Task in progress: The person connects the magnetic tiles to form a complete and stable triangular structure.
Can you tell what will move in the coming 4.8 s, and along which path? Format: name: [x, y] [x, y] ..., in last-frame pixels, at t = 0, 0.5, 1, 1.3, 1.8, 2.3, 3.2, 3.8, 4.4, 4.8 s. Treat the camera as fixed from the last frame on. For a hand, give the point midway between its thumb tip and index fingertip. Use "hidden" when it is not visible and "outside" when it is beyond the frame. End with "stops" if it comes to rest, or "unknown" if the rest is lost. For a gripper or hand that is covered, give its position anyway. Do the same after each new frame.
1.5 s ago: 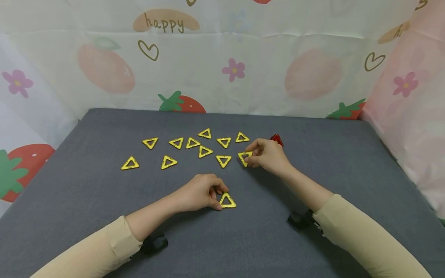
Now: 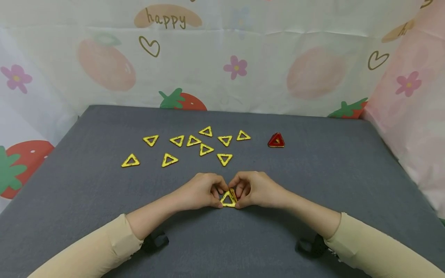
yellow and red triangular magnetic tile: [131, 161] [131, 161] [131, 161] [131, 161] [131, 161] [131, 161] [131, 161] [133, 161] [158, 163] [178, 167]
left hand: [223, 197] [222, 197] [222, 197] [222, 193] [205, 175] [146, 150] [138, 157] [138, 157] [160, 156] [179, 160]

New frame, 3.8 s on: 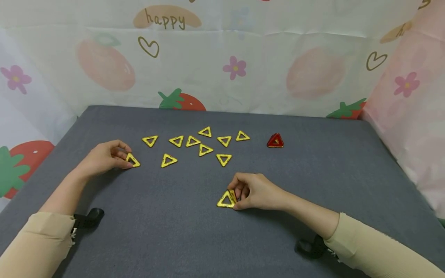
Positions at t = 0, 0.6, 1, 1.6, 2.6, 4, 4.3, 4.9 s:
yellow and red triangular magnetic tile: [132, 161] [157, 164] [177, 167] [209, 180] [222, 194] stops
left hand: [137, 158] [160, 156] [178, 160] [210, 175] [221, 191] [222, 195] stops

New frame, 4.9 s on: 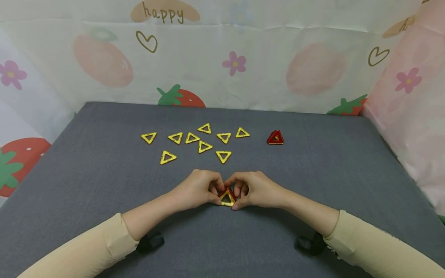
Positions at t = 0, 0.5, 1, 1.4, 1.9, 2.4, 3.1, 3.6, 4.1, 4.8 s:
yellow and red triangular magnetic tile: [168, 158] [168, 158] [168, 158] [168, 158] [168, 158] [168, 157] [167, 159] [188, 166] [204, 181] [228, 198]
left hand: [220, 195] [218, 194] [197, 166] [172, 152] [168, 155] [169, 156] [170, 153] [188, 165] [204, 176] [224, 194]

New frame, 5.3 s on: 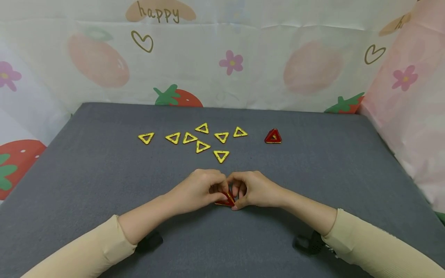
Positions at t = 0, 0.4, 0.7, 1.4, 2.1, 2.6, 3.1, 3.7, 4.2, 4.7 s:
yellow and red triangular magnetic tile: [224, 202] [223, 202] [222, 202] [224, 201] [224, 202] [227, 189] [241, 172] [268, 157] [275, 155] [275, 155]
yellow and red triangular magnetic tile: [230, 197] [229, 196] [228, 195] [227, 195] [228, 195] [230, 183] [245, 167] [272, 152] [279, 150] [279, 150]
yellow and red triangular magnetic tile: hidden hidden hidden [221, 195] [221, 195] [224, 183] [239, 167] [265, 152] [273, 150] [273, 150]
yellow and red triangular magnetic tile: [226, 199] [224, 199] [223, 198] [224, 198] [224, 198] [227, 186] [241, 169] [268, 155] [276, 152] [276, 152]
left hand: [224, 192] [224, 190] [221, 190] [218, 197] [217, 197] [221, 186] [235, 169] [257, 153] [265, 154] [264, 155]
right hand: [225, 195] [223, 195] [222, 192] [227, 198] [226, 197] [227, 185] [241, 169] [266, 154] [273, 151] [273, 151]

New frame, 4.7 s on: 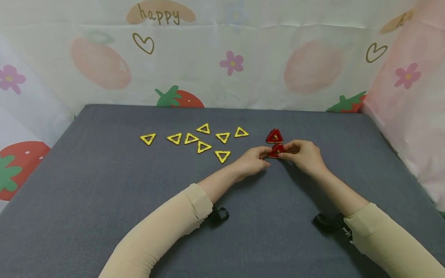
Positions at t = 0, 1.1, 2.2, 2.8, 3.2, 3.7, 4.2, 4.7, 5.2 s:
yellow and red triangular magnetic tile: [203, 147] [203, 147] [203, 147] [203, 147] [203, 147] [204, 146] [204, 147] [202, 154] [219, 186]
left hand: [266, 155] [248, 146] [202, 143] [202, 143] [202, 144] [202, 145] [202, 145] [202, 149] [217, 178]
right hand: [274, 151] [274, 138] [225, 151] [220, 153] stops

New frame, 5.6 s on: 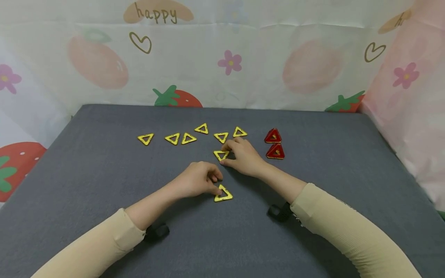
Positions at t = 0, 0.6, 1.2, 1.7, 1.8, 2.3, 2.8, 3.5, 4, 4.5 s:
yellow and red triangular magnetic tile: [221, 155] [223, 154] [224, 160] [232, 183] [232, 185] [230, 188] stops
left hand: [220, 184] [219, 190] [219, 191] [219, 191] [219, 191] [218, 193] [218, 193] [209, 178] [181, 142] [172, 133]
right hand: [219, 155] [220, 155] [223, 157] [230, 178] [229, 180] [225, 189] stops

